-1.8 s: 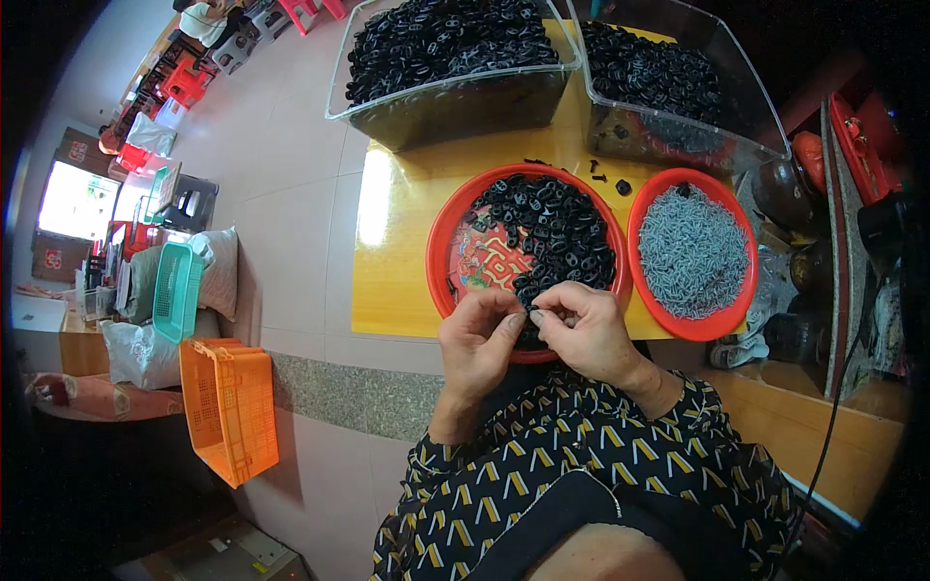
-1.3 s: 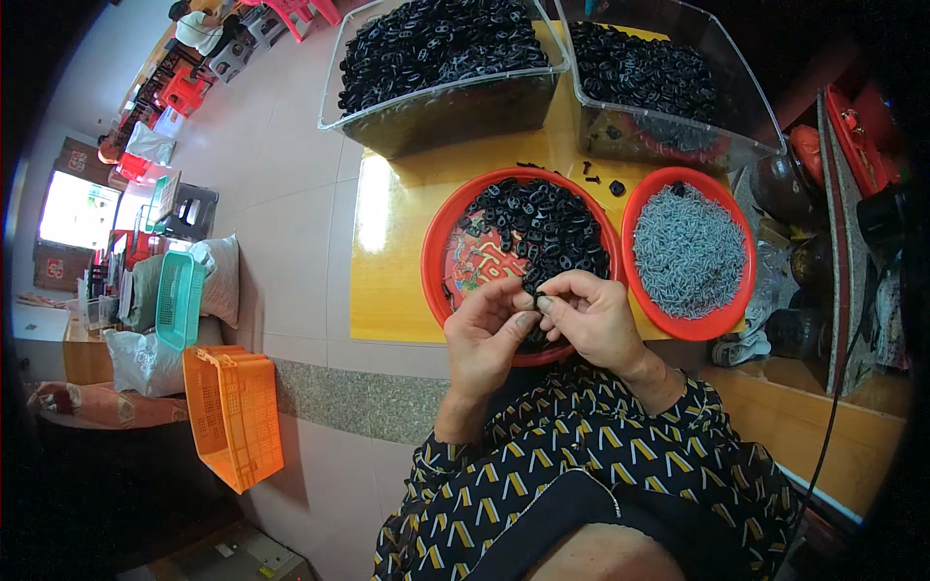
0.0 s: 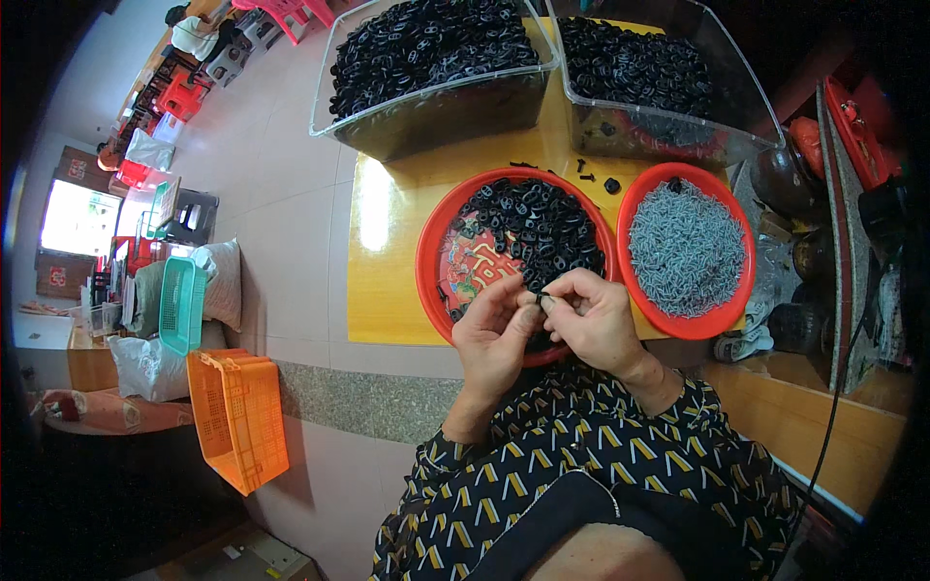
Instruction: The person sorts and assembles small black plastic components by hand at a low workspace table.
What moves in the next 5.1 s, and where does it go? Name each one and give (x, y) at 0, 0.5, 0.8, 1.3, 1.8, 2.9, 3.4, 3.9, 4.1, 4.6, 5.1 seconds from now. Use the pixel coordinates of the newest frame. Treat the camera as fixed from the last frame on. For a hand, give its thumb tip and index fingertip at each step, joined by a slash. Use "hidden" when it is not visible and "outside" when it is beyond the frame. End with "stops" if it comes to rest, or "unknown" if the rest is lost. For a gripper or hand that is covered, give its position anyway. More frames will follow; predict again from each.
small black plastic piece with metal pin: (541, 298) (541, 299) (577, 272) (566, 286) (549, 300) (532, 312) (535, 314) (546, 299) (542, 301) (542, 307) (546, 299)
left hand: (532, 307)/(521, 281) (529, 306)/(524, 284) (477, 288)/(469, 273) (492, 267)/(490, 250) (499, 290)/(494, 279) (519, 316)/(498, 284) (525, 314)/(508, 289) (535, 311)/(520, 269) (529, 309)/(517, 275) (532, 308)/(525, 289) (535, 309)/(525, 279)
right hand: (547, 300)/(547, 301) (547, 302)/(547, 302) (576, 279)/(576, 276) (568, 290)/(568, 287) (552, 305)/(552, 302) (539, 315)/(542, 312) (543, 319)/(548, 317) (549, 300)/(551, 302) (547, 302)/(550, 302) (548, 309)/(554, 309) (552, 297)/(554, 300)

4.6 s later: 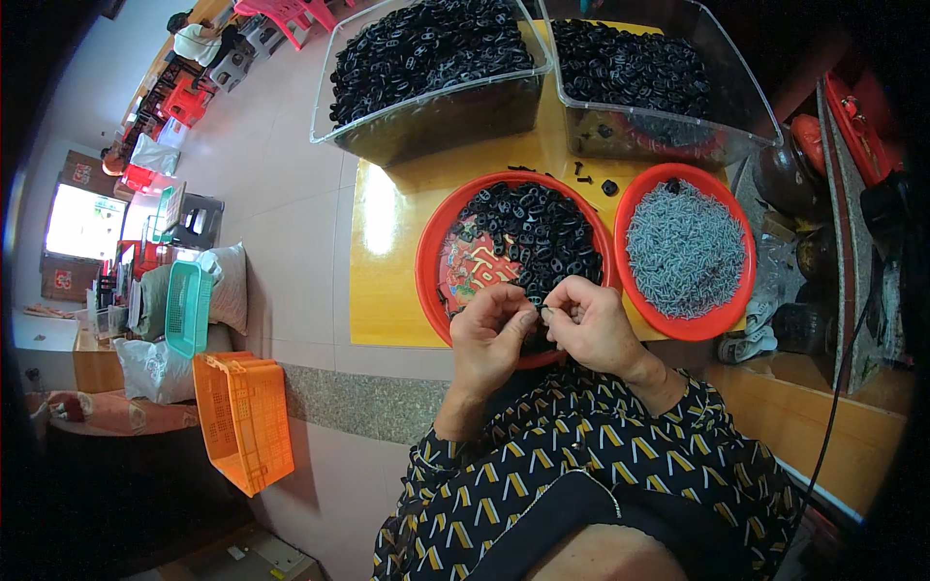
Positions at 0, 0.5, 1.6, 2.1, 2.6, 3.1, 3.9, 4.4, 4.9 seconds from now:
small black plastic piece with metal pin: (539, 309) (542, 301) (538, 304) (545, 300) (547, 299) (538, 315) (544, 310) (515, 308) (535, 306)
left hand: (529, 311)/(521, 291) (532, 311)/(522, 282) (529, 313)/(527, 294) (515, 312)/(509, 289) (479, 274)/(481, 258) (457, 275)/(449, 255) (451, 273)/(445, 248) (493, 312)/(493, 307) (448, 273)/(444, 266)
right hand: (545, 312)/(551, 311) (548, 300)/(551, 303) (546, 310)/(551, 308) (548, 303)/(541, 293) (552, 305)/(547, 298) (544, 318)/(538, 313) (548, 308)/(540, 304) (528, 313)/(514, 302) (540, 312)/(532, 299)

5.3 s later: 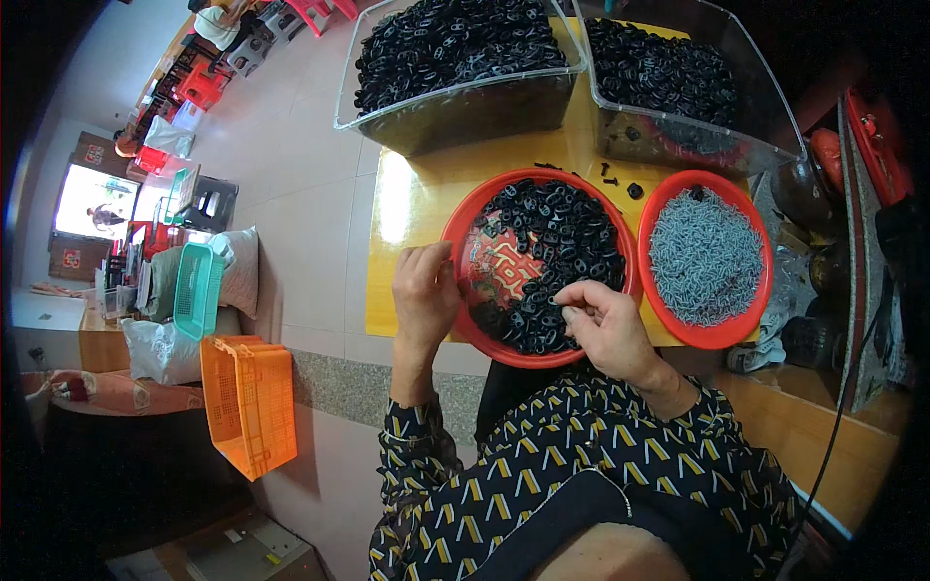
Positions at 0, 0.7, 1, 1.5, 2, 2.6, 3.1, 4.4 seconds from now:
small black plastic piece with metal pin: (559, 305) (560, 311) (562, 307) (546, 314) (547, 320) (549, 326) (555, 305) (581, 289)
left hand: (444, 262)/(448, 246) (495, 286)/(495, 283) (504, 290)/(506, 282) (529, 320)/(527, 312) (529, 320)/(517, 298) (538, 326)/(531, 315) (546, 317)/(532, 280) (539, 291)/(531, 270)
right hand: (566, 315)/(559, 301) (566, 318)/(559, 307) (571, 312)/(563, 304) (552, 319)/(548, 314) (553, 326)/(553, 310) (558, 329)/(561, 326) (563, 304)/(561, 303) (584, 295)/(582, 287)

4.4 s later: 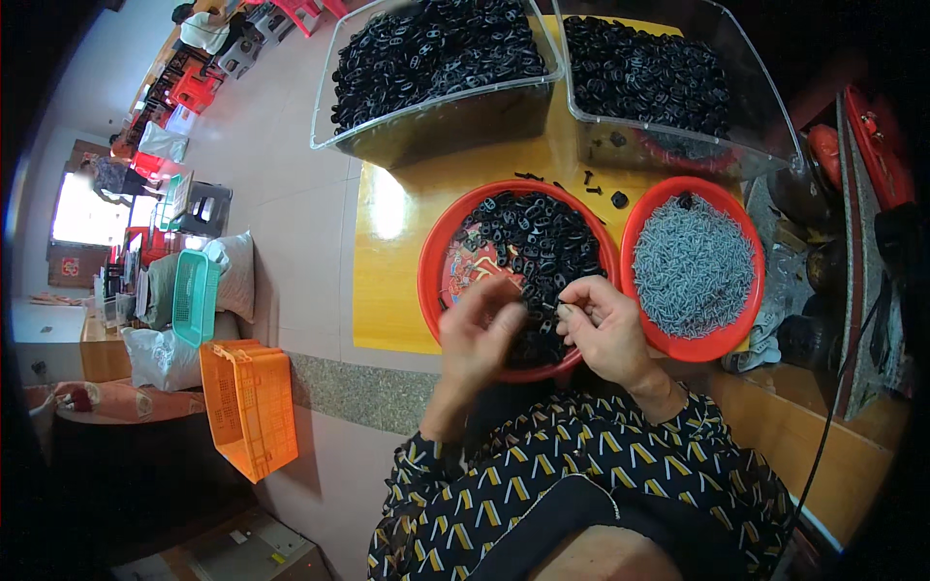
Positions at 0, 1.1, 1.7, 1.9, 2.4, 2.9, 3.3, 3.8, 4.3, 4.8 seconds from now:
small black plastic piece with metal pin: (559, 304) (575, 301) (544, 303) (536, 303) (526, 303) (525, 305) (531, 319) (532, 323) stops
black plastic oval buckle: hidden hidden (507, 301) (515, 312) (517, 321) (506, 319) (508, 328) (515, 331) (520, 335) (524, 335)
left hand: (518, 305)/(510, 285) (515, 244)/(512, 228) (502, 313)/(509, 287) (506, 323)/(516, 293) (519, 337)/(525, 303) (489, 336)/(509, 306) (506, 344)/(508, 309) (515, 346)/(512, 313) (519, 349)/(519, 317) (527, 348)/(525, 317)
right hand: (563, 309)/(561, 302) (580, 305)/(579, 297) (552, 309)/(546, 296) (545, 310)/(539, 297) (535, 305)/(528, 296) (537, 306)/(529, 298) (539, 328)/(534, 318) stops

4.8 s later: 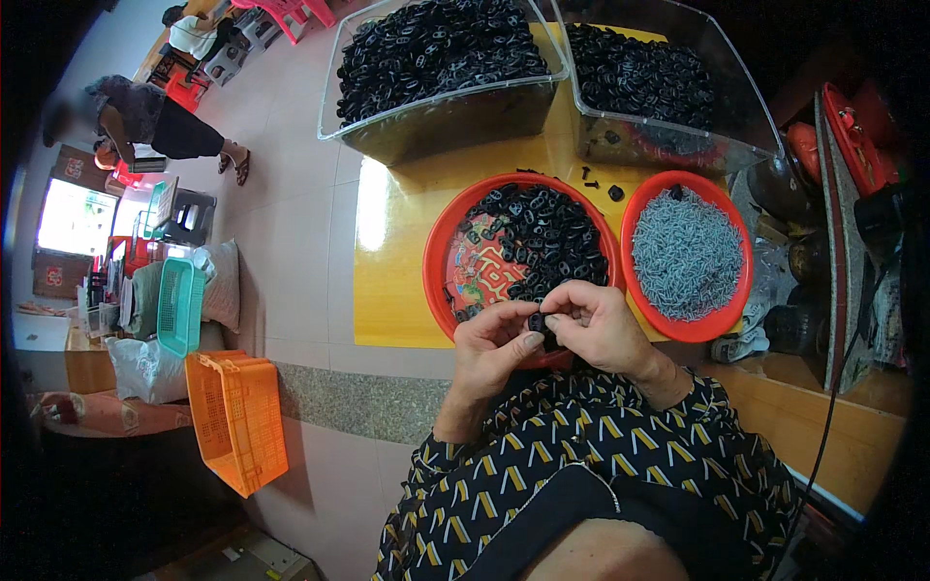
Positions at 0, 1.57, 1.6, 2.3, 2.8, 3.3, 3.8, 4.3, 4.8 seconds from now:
small black plastic piece with metal pin: hidden hidden hidden hidden hidden (508, 243) (544, 281) (547, 308) (543, 304)
left hand: (538, 335)/(535, 305) (531, 330)/(526, 299) (531, 330)/(526, 299) (493, 327)/(484, 307) (466, 281)/(472, 264) (463, 268)/(472, 254) (469, 271)/(469, 260) (474, 284)/(477, 277) (525, 317)/(525, 308)
right hand: (552, 321)/(544, 311) (544, 311)/(537, 311) (544, 310)/(537, 310) (658, 142)/(633, 133) (534, 248)/(529, 242) (522, 252)/(515, 246) (559, 289)/(551, 278) (551, 314)/(548, 302) (552, 304)/(546, 304)

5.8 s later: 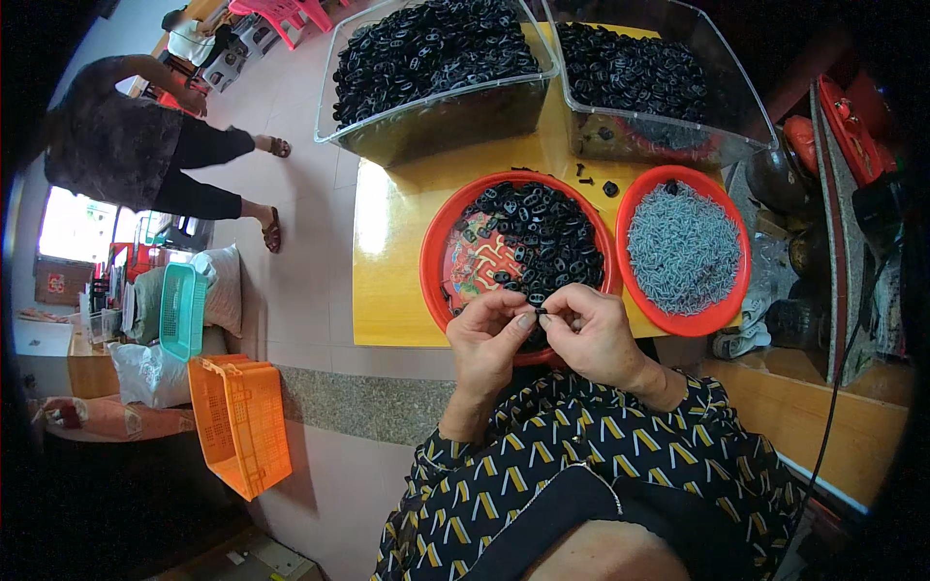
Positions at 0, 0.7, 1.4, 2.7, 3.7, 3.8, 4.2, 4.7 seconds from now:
small black plastic piece with metal pin: (539, 312) (566, 290) (567, 292) (544, 299) (544, 312) stops
black plastic oval buckle: hidden hidden (514, 244) (528, 311) (527, 318) (526, 318) (524, 317) (531, 321)
left hand: (528, 318)/(518, 297) (511, 280)/(503, 258) (510, 253)/(505, 245) (525, 324)/(525, 294) (527, 330)/(522, 299) (526, 331)/(521, 300) (522, 330)/(524, 302) (530, 333)/(527, 304)
right hand: (549, 316)/(552, 313) (567, 295)/(566, 293) (571, 298)/(569, 293) (552, 303)/(549, 303) (548, 316)/(552, 314) stops

